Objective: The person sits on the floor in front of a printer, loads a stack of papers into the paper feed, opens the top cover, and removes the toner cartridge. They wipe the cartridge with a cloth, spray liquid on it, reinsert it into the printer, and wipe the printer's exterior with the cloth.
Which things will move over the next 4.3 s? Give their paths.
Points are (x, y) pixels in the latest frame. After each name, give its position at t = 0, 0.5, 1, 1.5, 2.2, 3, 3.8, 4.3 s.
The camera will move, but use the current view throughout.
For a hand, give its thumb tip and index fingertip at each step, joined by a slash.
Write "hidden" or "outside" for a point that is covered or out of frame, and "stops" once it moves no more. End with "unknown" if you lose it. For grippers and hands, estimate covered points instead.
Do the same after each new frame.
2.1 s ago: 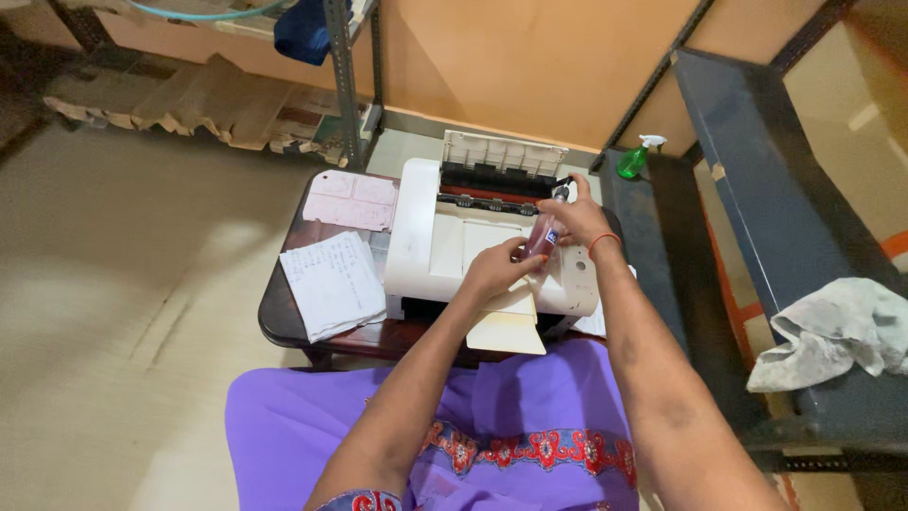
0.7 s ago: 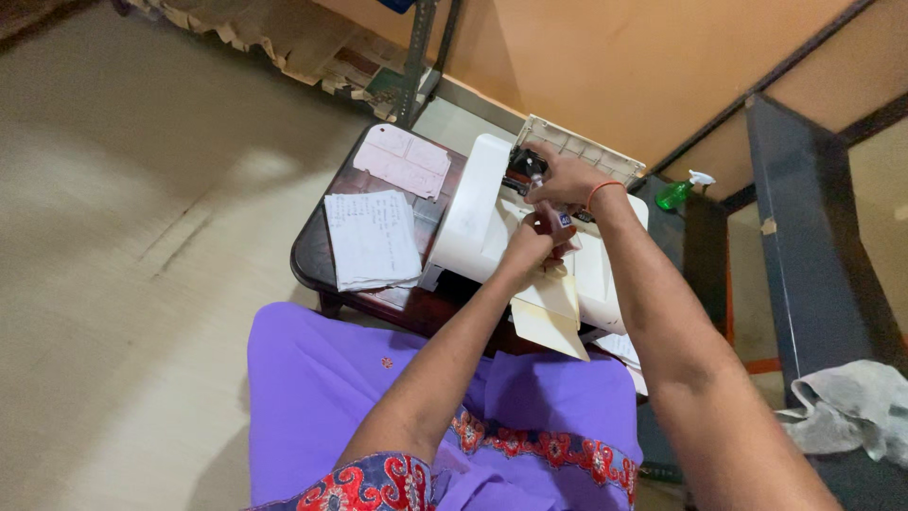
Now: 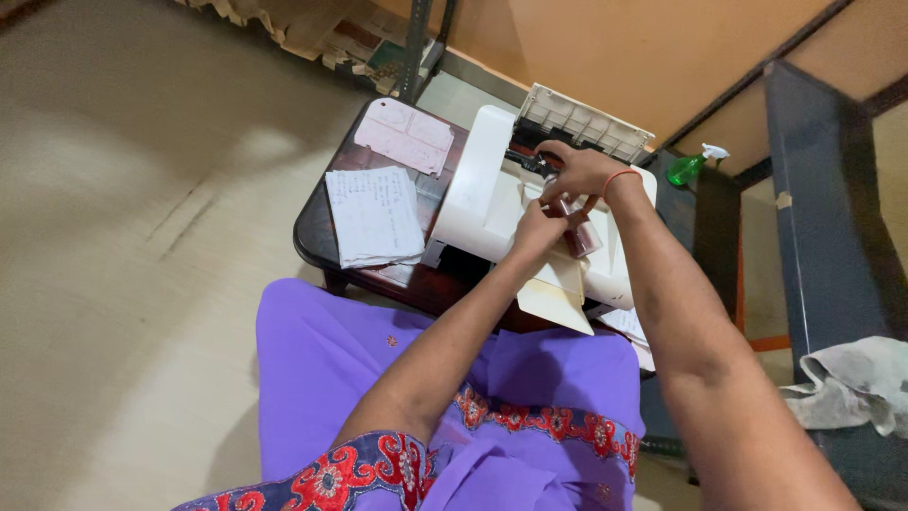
clear pump bottle with red liquid: (567, 219) (587, 233) (593, 241) (690, 244) (660, 310) (660, 292) stops
black inner printer flap: (536, 139) (536, 139) (536, 139) (536, 139) (536, 139) (636, 166) (584, 163) (559, 169)
left hand: (578, 215)/(553, 202) (595, 241)/(580, 223) (602, 249)/(591, 219) (675, 264)/(682, 223) (654, 318)/(652, 281) (552, 187)/(559, 159) (539, 204)/(547, 163) (547, 148)/(556, 104)
right hand: (543, 203)/(535, 153) (571, 214)/(575, 162) (588, 213)/(602, 169) (688, 239)/(731, 208) (664, 300)/(694, 282) (585, 204)/(604, 172) (563, 217)/(583, 179) (582, 167)/(613, 124)

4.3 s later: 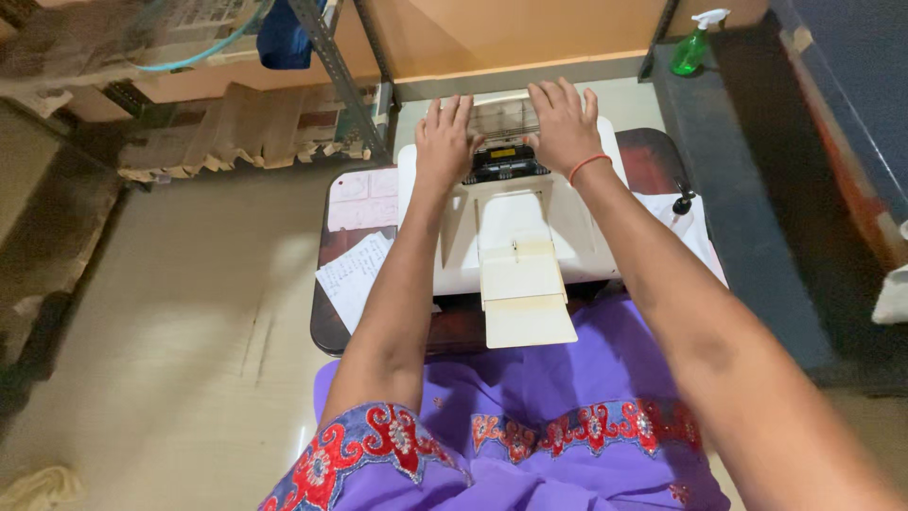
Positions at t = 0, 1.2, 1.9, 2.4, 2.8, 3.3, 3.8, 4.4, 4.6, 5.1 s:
black toner cartridge: hidden hidden hidden hidden hidden (520, 283) (521, 286) (517, 295) (516, 302) (526, 343)
white hinged printer top cover: (504, 114) (507, 146) stops
cream folding printer output tray: (524, 298) (523, 292) (518, 259) (512, 207) (509, 242) (504, 260) stops
left hand: (483, 141)/(467, 96) (482, 279)/(475, 255) (487, 255)/(484, 238) (491, 197)/(479, 185) (502, 254)/(500, 246) (495, 292)/(497, 289) (504, 287)/(500, 274) (498, 300)/(501, 303) (497, 304)/(500, 309) (493, 349)/(501, 350)
right hand: (526, 143)/(534, 85) (560, 275)/(562, 244) (555, 248)/(550, 229) (532, 188)/(545, 167) (542, 240)/(543, 222) (540, 282)/(534, 280) (533, 280)/(529, 278) (530, 297)/(526, 298) (530, 304)/(526, 304) (536, 348)/(529, 347)

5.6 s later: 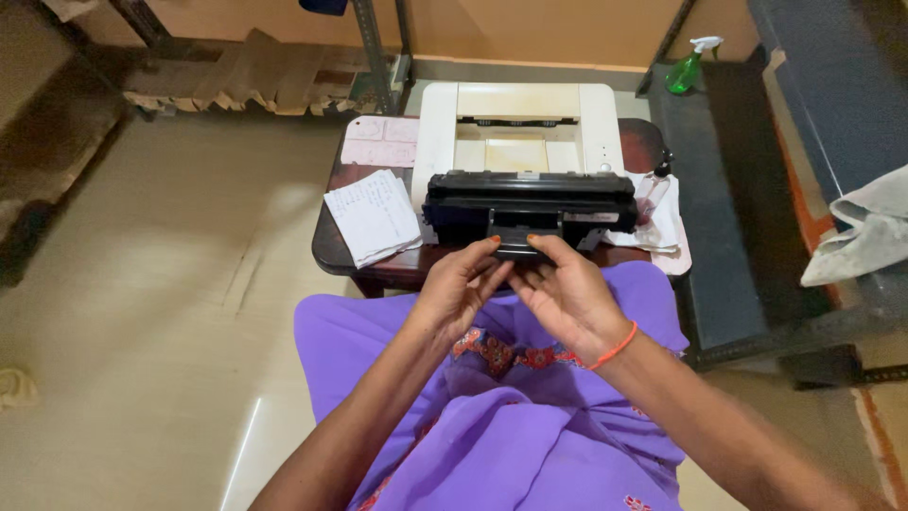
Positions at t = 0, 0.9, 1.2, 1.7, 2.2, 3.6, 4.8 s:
black toner cartridge: (529, 202) (512, 128) (512, 129) (496, 136) (496, 136) (496, 136) (483, 122)
grey-white cloth: (861, 231) (861, 231) (861, 231) (861, 231) hidden (570, 127) (538, 110)
left hand: (487, 243)/(496, 247) (484, 183)/(484, 180) (481, 175)/(462, 167) (565, 176)/(567, 156) (656, 246)/(664, 233) (578, 112)/(578, 89) (436, 129)/(408, 101)
right hand: (538, 242)/(528, 241) (522, 178)/(513, 177) (548, 167)/(527, 174) (629, 184)/(639, 177) unknown

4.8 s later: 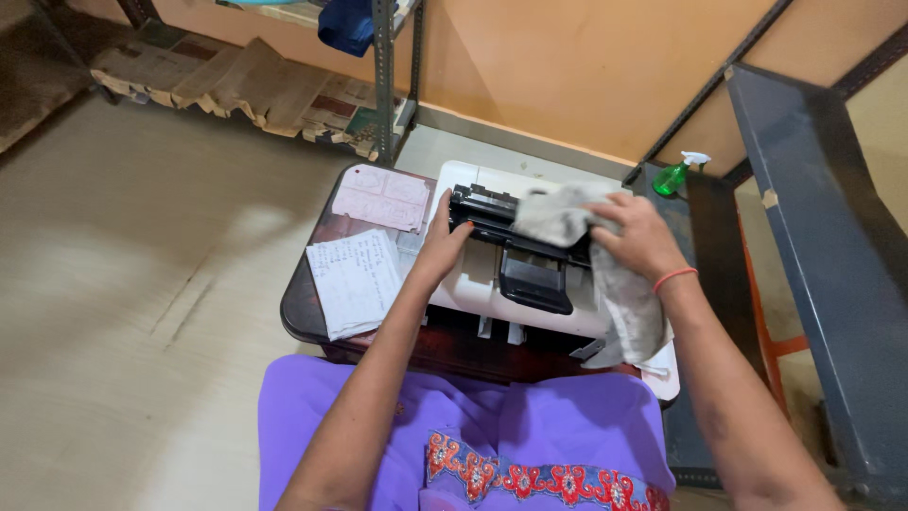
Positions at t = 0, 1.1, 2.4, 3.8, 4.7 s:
black toner cartridge: (518, 227) (543, 237) (552, 234) (519, 266) (516, 260)
grey-white cloth: (603, 255) (625, 303) (663, 323) (587, 266) (579, 292)
left hand: (469, 225)/(443, 187) (488, 249)/(476, 201) (530, 201)/(513, 209) (495, 237)/(494, 243) (469, 219)/(497, 232)
right hand: (589, 232)/(582, 208) (606, 262)/(615, 242) (705, 275)/(700, 251) (595, 242)/(598, 220) (567, 241)/(575, 213)

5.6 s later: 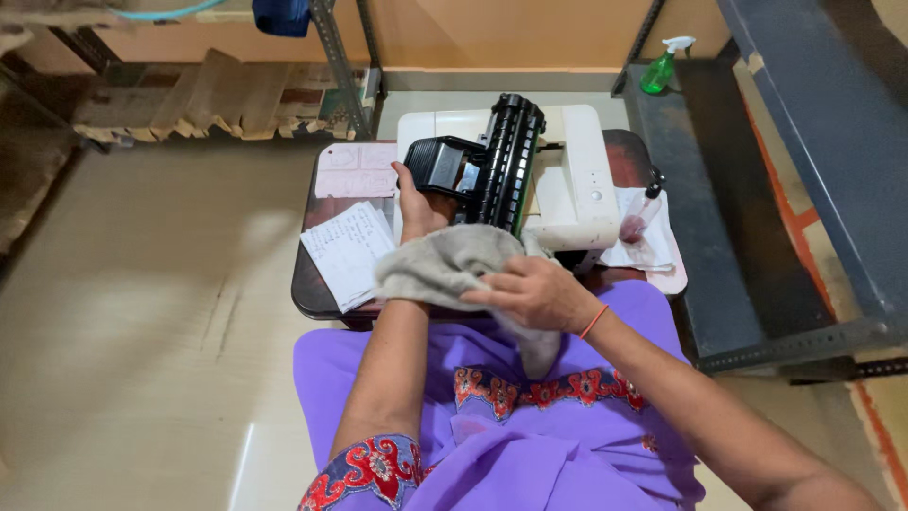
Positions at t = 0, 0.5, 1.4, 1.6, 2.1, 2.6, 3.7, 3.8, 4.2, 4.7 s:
clear pump bottle with red liquid: (640, 214) (640, 214) (640, 214) (640, 214) (640, 214) (640, 214) (594, 257) (562, 286) (542, 298) (559, 269)
black toner cartridge: (502, 173) (496, 174) (526, 190) (555, 190) (555, 190) (555, 190) (478, 195) (482, 200) (490, 213) (493, 194)
grey-white cloth: (465, 277) (525, 255) (596, 315) (619, 308) (790, 268) (861, 270) stops
left hand: (397, 166)/(437, 161) (450, 195)/(458, 201) (477, 207)/(447, 187) (576, 238)/(551, 195) (839, 220)/(827, 201) (795, 279)/(798, 252) (450, 296)/(408, 248) (466, 297)/(409, 248) (505, 282)/(422, 253) (457, 179)/(423, 185)
right hand: (497, 294)/(466, 278) (541, 234)/(549, 215) (617, 266)/(609, 243) (668, 247)/(640, 231) (793, 257)/(857, 227) (810, 225)/(861, 206) (593, 236)/(643, 176) (556, 263)/(593, 196) (527, 279)/(552, 207) (548, 244)/(576, 180)

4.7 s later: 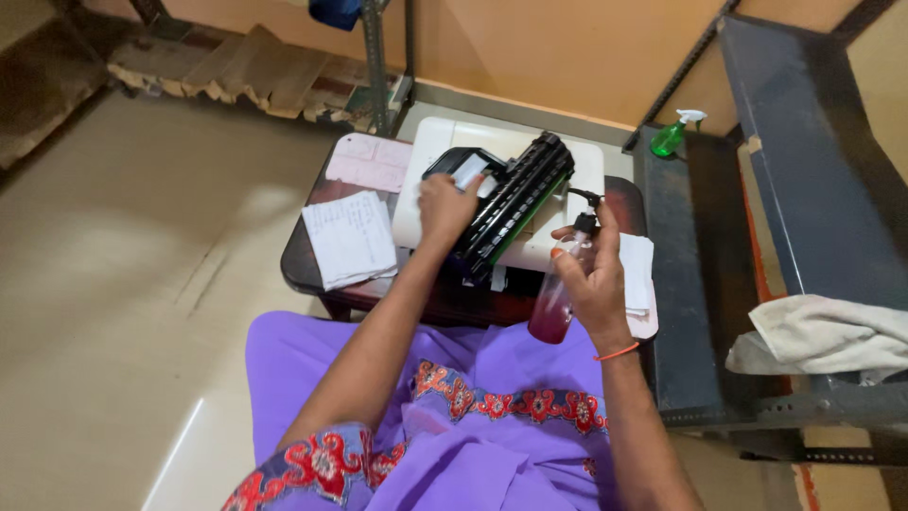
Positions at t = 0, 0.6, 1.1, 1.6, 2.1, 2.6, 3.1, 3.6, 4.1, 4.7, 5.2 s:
clear pump bottle with red liquid: (563, 281) (544, 259) (560, 232) (577, 228) (624, 152) (626, 160) (603, 125) (639, 195) (617, 265) (664, 250) (636, 248)
black toner cartridge: (512, 206) (504, 211) (542, 152) (524, 147) (526, 148) (522, 149) (521, 148) (517, 144) (529, 154) (545, 163) (538, 173)
left hand: (483, 184)/(449, 184) (479, 193)/(481, 213) (496, 144)/(502, 151) (481, 135)/(480, 130) (473, 139)/(478, 135) (473, 142)/(476, 140) (473, 140)/(475, 140) (471, 139)/(482, 141) (492, 152)/(499, 157) (504, 178)/(526, 174) (501, 184)/(522, 183)
right hand: (560, 253)/(597, 200) (553, 222)/(551, 209) (571, 196)/(579, 159) (578, 191)/(595, 145) (596, 111)/(606, 32) (596, 113)/(600, 42) (571, 82)/(569, 15) (636, 132)/(669, 62) (609, 215)/(614, 160) (649, 196)/(686, 116) (603, 194)/(624, 128)

